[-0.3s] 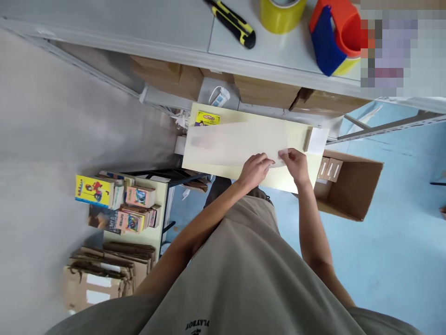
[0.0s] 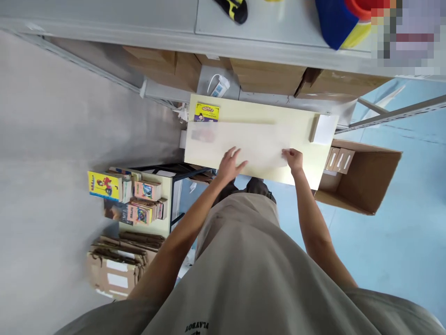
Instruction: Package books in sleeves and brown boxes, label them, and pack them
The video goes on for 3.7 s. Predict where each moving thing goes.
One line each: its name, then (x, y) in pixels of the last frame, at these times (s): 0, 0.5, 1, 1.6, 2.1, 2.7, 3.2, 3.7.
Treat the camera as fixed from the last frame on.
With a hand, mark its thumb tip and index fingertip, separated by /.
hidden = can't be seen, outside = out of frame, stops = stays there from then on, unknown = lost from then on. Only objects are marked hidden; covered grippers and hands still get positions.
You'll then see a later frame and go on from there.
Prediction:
translucent plastic sleeve sheet: (238, 144) (241, 148) (238, 147) (238, 146) (238, 148) (231, 140) (231, 144) (228, 144)
yellow and purple cartoon book: (206, 122) (206, 122) (206, 122) (206, 124) (206, 109) (252, 143) stops
left hand: (245, 163)/(241, 150) (220, 156)/(214, 141) (207, 151)/(210, 139) (203, 124)/(198, 115) (207, 99)/(201, 102) (245, 129)/(242, 133) (251, 134)/(245, 138) (247, 139)/(243, 142)
right hand: (282, 150)/(283, 154) (289, 155)/(290, 156) (215, 147)/(215, 152) (209, 142)/(210, 151) (209, 141)/(208, 150) (269, 146)/(266, 153) (286, 157)/(287, 158) (256, 153)/(256, 156)

